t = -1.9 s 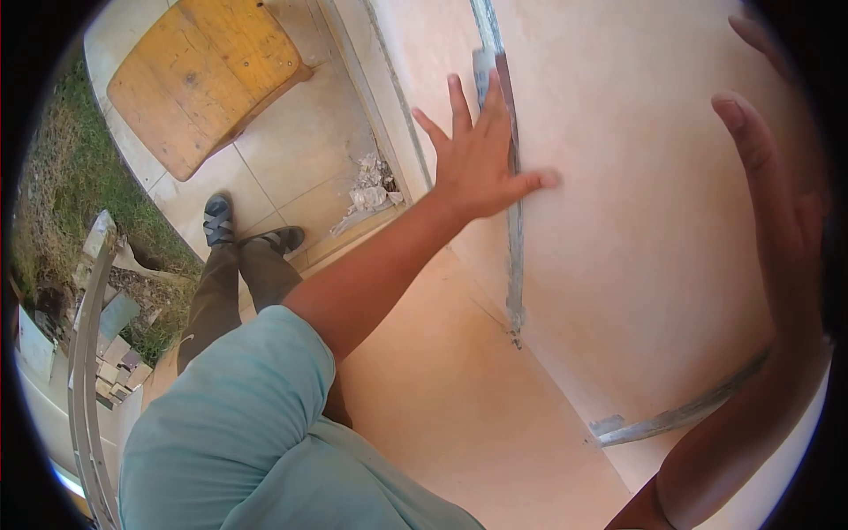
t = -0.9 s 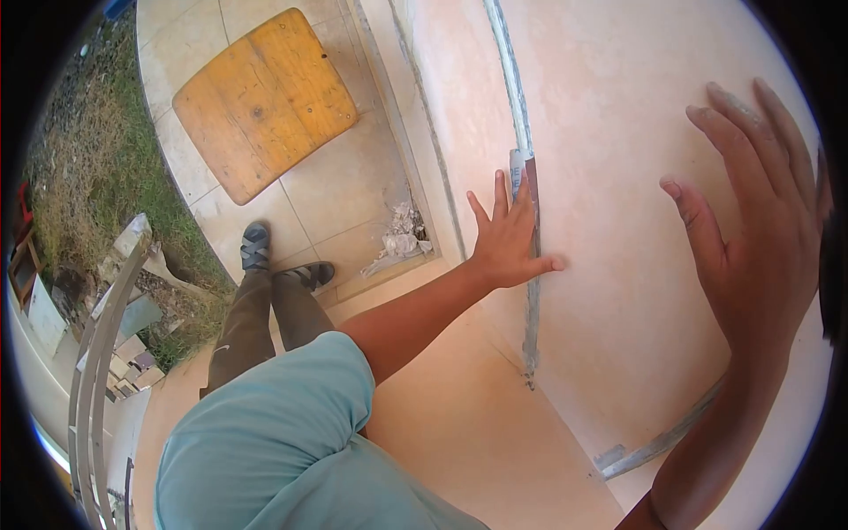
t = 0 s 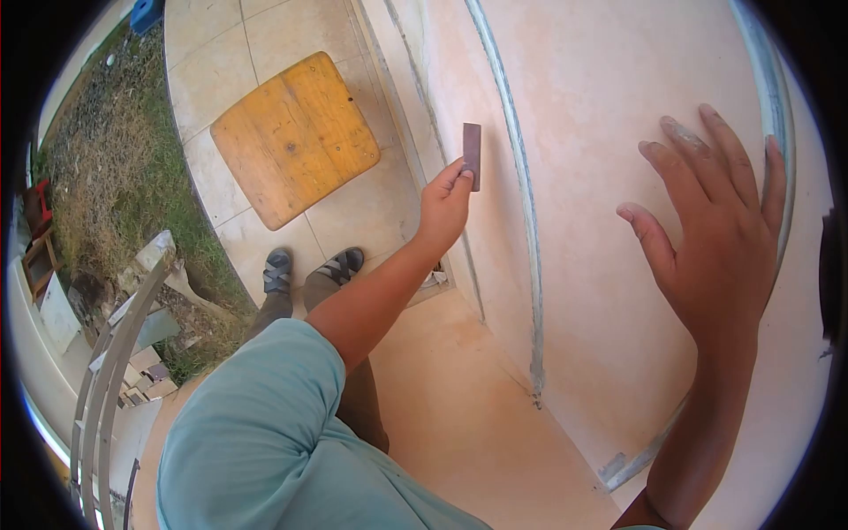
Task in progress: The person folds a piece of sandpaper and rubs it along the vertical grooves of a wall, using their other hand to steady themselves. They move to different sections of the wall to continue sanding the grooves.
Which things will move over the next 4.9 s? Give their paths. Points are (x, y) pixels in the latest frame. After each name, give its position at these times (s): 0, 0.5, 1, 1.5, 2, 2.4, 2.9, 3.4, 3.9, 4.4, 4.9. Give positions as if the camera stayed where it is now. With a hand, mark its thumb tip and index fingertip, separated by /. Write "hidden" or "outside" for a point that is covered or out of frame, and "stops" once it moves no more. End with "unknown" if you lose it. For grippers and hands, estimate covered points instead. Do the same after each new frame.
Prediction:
folded maroon sandpaper: (472, 155) (331, 166) (349, 148) (351, 143) (435, 8) outside (478, 19) (476, 14) outside outside outside
left hand: (469, 175)/(473, 160) (328, 184)/(336, 170) (343, 163)/(348, 153) (341, 155)/(348, 147) (428, 23)/(428, 12) (524, 46)/(472, 12) (481, 57)/(476, 33) (508, 51)/(477, 20) outside outside outside
right hand: (651, 198)/(667, 152) (642, 212)/(661, 162) (643, 201)/(663, 183) (653, 228)/(660, 204) (642, 208)/(651, 191) (640, 208)/(655, 187) (642, 201)/(655, 185) (661, 198)/(667, 178) unknown

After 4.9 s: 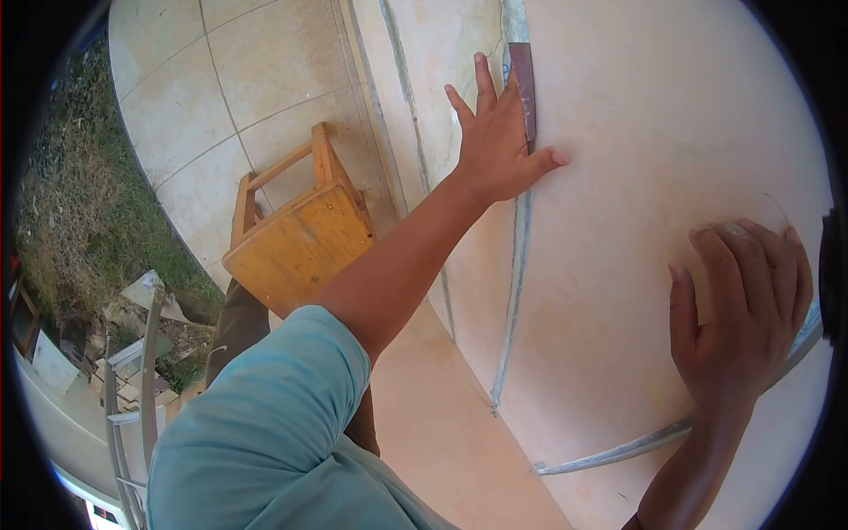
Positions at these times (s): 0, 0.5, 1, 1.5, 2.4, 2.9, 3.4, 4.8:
folded maroon sandpaper: (522, 86) (514, 23) (514, 26) (511, 22) (516, 23) (519, 72) (517, 43) (520, 94)
left hand: (576, 176)/(528, 83) (594, 132)/(515, 30) (579, 101)/(528, 30) (550, 75)/(527, 44) (594, 148)/(524, 58) (582, 180)/(522, 87) (588, 157)/(516, 68) (572, 228)/(519, 135)
right hand: (698, 261)/(709, 244) (695, 266)/(708, 249) (691, 268)/(707, 261) (692, 268)/(705, 258) (689, 264)/(706, 252) (689, 260)/(707, 244) stops

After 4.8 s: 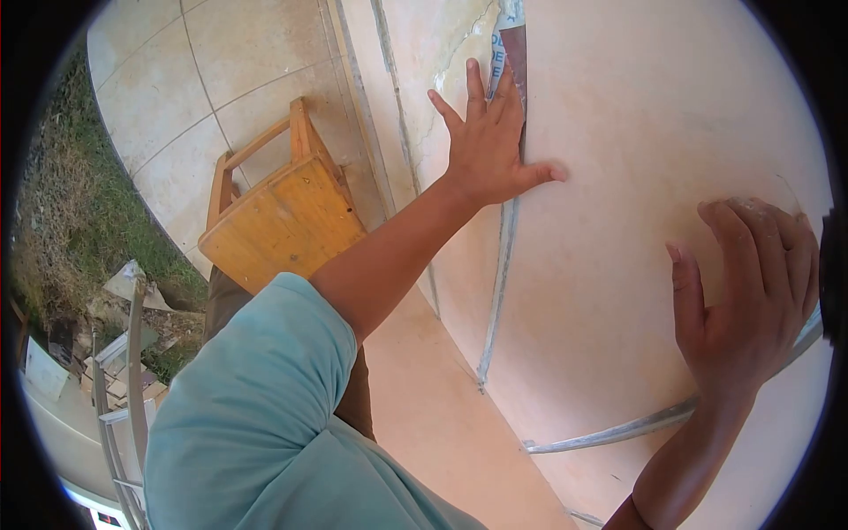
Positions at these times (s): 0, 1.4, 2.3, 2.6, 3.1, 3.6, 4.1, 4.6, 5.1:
folded maroon sandpaper: (510, 60) (509, 29) outside outside (511, 66) (514, 59) (443, 161) (255, 151) (260, 161)
left hand: (565, 199)/(507, 102) (572, 162)/(505, 72) (571, 98)/(507, 8) (536, 73)/(503, 0) (559, 156)/(516, 80) (555, 148)/(520, 82) (433, 175)/(445, 170) (257, 181)/(251, 173) (252, 182)/(247, 177)
right hand: (696, 239)/(718, 218) (693, 238)/(716, 223) (696, 237)/(717, 230) (694, 235)/(717, 223) (693, 236)/(717, 223) (701, 234)/(722, 215) (700, 223)/(721, 200) (702, 218)/(722, 198) (693, 242)/(715, 209)

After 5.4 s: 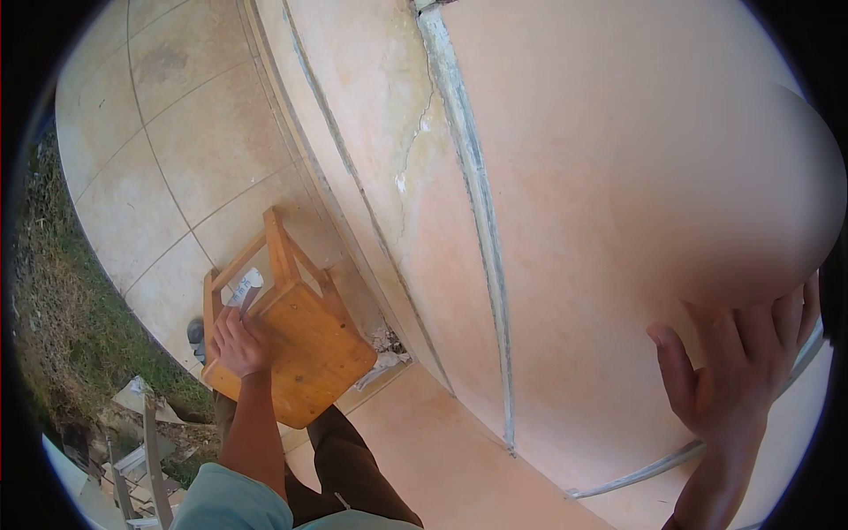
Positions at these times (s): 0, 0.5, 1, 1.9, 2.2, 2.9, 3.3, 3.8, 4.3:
folded maroon sandpaper: (246, 290) (246, 290) (248, 292) (408, 64) (456, 106) (459, 119) (466, 144) (489, 228) (504, 316)
left hand: (242, 314)/(235, 308) (243, 315)/(236, 308) (243, 315)/(236, 308) (423, 104)/(405, 97) (527, 213)/(467, 121) (548, 223)/(465, 122) (544, 265)/(484, 168) (543, 338)/(484, 257) (535, 389)/(496, 327)
right hand: (669, 318)/(700, 285) (664, 323)/(694, 290) (672, 315)/(695, 289) (686, 302)/(699, 283) (687, 301)/(698, 282) (692, 298)/(700, 277) (690, 288)/(693, 270) (686, 259)/(693, 230) (689, 252)/(697, 212)

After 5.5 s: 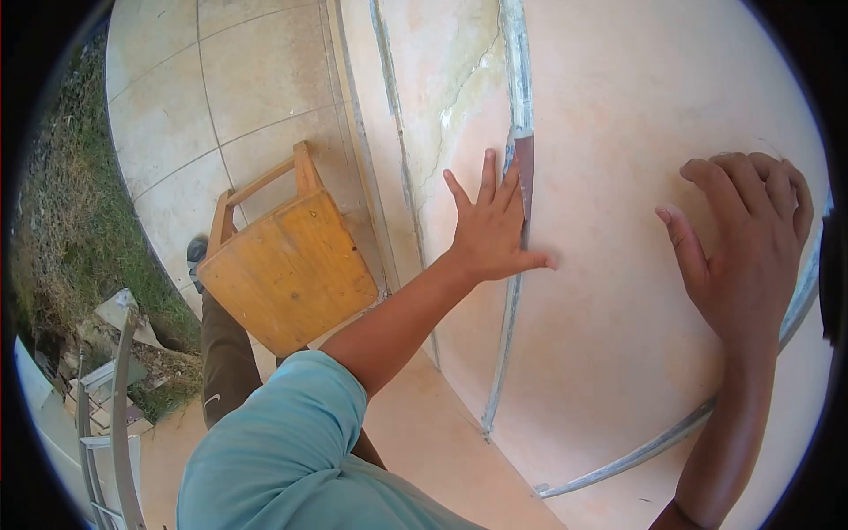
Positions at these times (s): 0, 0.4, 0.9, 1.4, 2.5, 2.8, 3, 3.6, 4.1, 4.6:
folded maroon sandpaper: (521, 168) (517, 54) (514, 32) (409, 239) (135, 372) (139, 514) (103, 490) hidden outside hidden
left hand: (559, 243)/(514, 152) (575, 163)/(519, 71) (558, 109)/(518, 47) (396, 265)/(402, 251) (131, 396)/(145, 375) (134, 524)/(127, 505) (98, 499)/(95, 481) unknown
right hand: (690, 205)/(708, 180) (685, 208)/(705, 181) (685, 209)/(706, 180) (687, 211)/(705, 182) (670, 185)/(693, 164) (361, 364)/(366, 352) (379, 429)/(382, 420) (297, 516)/(319, 496) unknown

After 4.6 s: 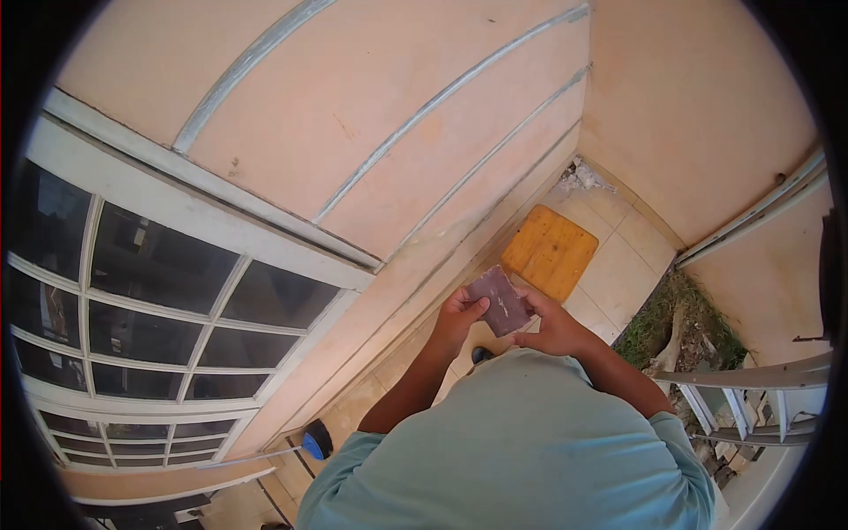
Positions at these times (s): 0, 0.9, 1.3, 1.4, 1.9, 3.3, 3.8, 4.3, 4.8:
folded maroon sandpaper: (498, 301) (506, 354) (461, 374) (453, 369) (504, 320) (488, 161) (486, 162) (499, 150) (510, 141)
left hand: (484, 297)/(486, 293) (444, 384)/(451, 368) (354, 382)/(358, 367) (350, 380)/(356, 364) (390, 276)/(404, 256) unknown
right hand: (509, 339)/(505, 292) (510, 354)/(503, 339) (463, 379)/(473, 362) (461, 374)/(469, 357) (509, 322)/(507, 316) (461, 160)/(487, 160) (454, 169)/(482, 164) (467, 154)/(494, 153) (477, 145)/(507, 147)

